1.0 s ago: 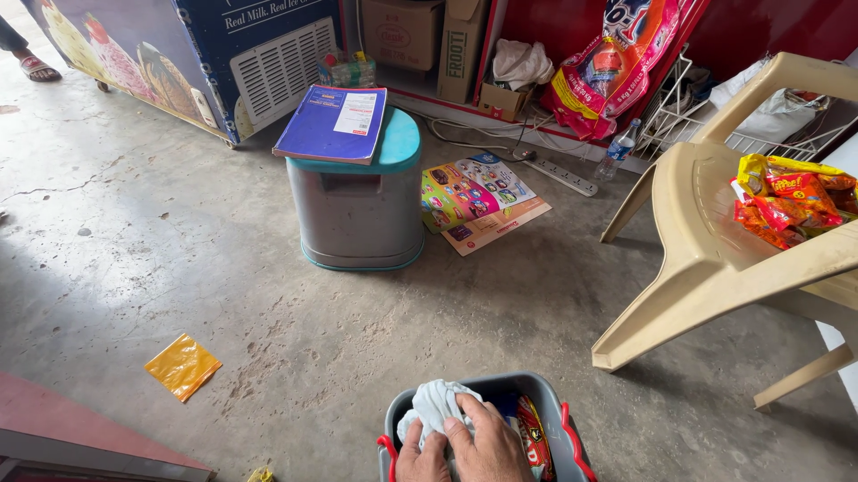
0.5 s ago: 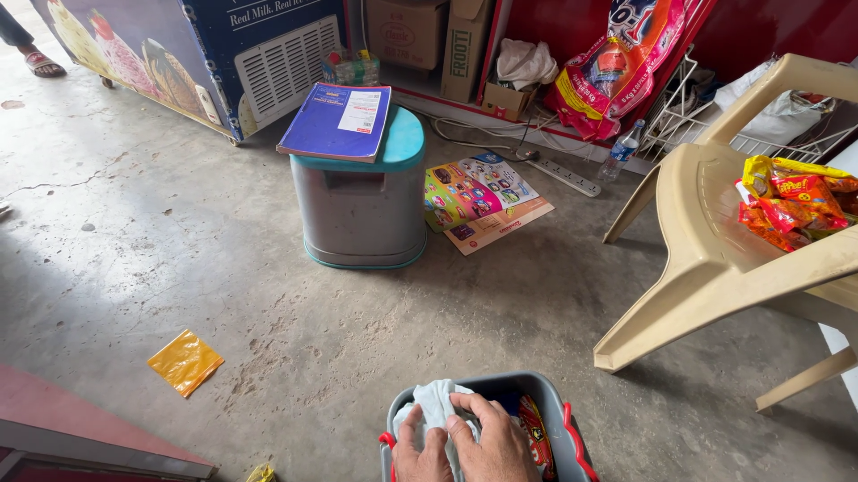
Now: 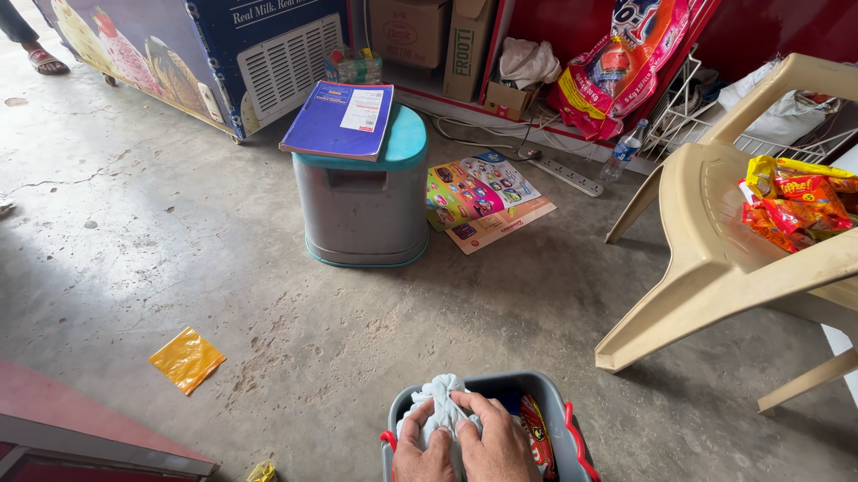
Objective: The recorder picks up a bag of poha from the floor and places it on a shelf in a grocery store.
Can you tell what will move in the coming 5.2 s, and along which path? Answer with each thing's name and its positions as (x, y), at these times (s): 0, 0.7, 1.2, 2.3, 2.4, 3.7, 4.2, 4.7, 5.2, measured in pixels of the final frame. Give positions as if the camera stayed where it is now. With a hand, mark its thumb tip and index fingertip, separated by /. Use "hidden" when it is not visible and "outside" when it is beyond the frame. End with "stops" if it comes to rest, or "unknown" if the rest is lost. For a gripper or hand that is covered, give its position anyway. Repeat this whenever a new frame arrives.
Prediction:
left hand: (442, 430)/(435, 403) (432, 425)/(394, 412) (435, 424)/(439, 404) (433, 419)/(417, 410) (434, 419)/(421, 406) (448, 419)/(422, 397) (444, 407)/(440, 398) (438, 406)/(427, 395) (446, 407)/(441, 399)
right hand: (463, 420)/(457, 400) (456, 426)/(456, 410) (458, 429)/(464, 389) (458, 414)/(465, 390) (458, 418)/(466, 391) (463, 412)/(472, 385) (454, 399)/(480, 390) (470, 405)/(484, 375) (467, 420)/(479, 392)

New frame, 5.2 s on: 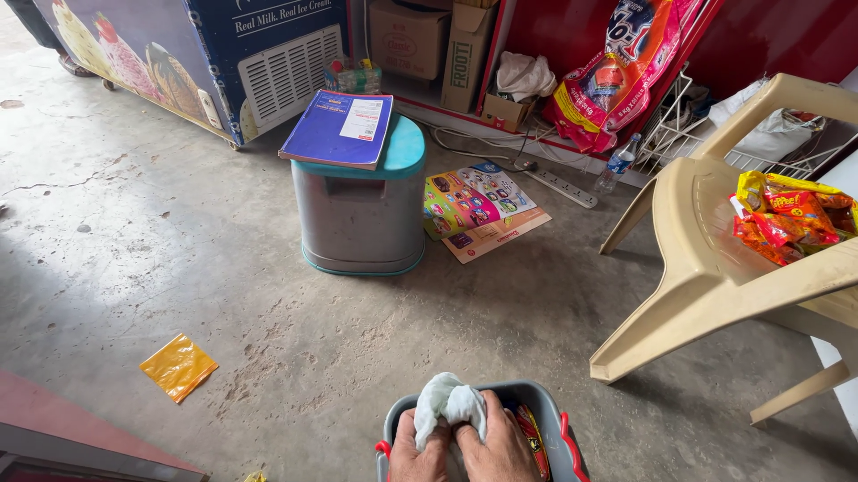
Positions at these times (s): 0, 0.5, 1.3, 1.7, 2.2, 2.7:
crumpled white bag: (446, 404) (451, 407) (448, 405) (448, 401) (462, 400) (468, 406)
left hand: (443, 414)/(438, 406) (442, 418)/(423, 412) (450, 420)/(436, 403) (450, 421)/(436, 403) (436, 420)/(431, 407) (423, 416)/(424, 407)
right hand: (464, 427)/(475, 399) (474, 416)/(483, 385) (471, 420)/(481, 387) (464, 422)/(474, 401) (447, 426)/(437, 412) (428, 426)/(426, 411)

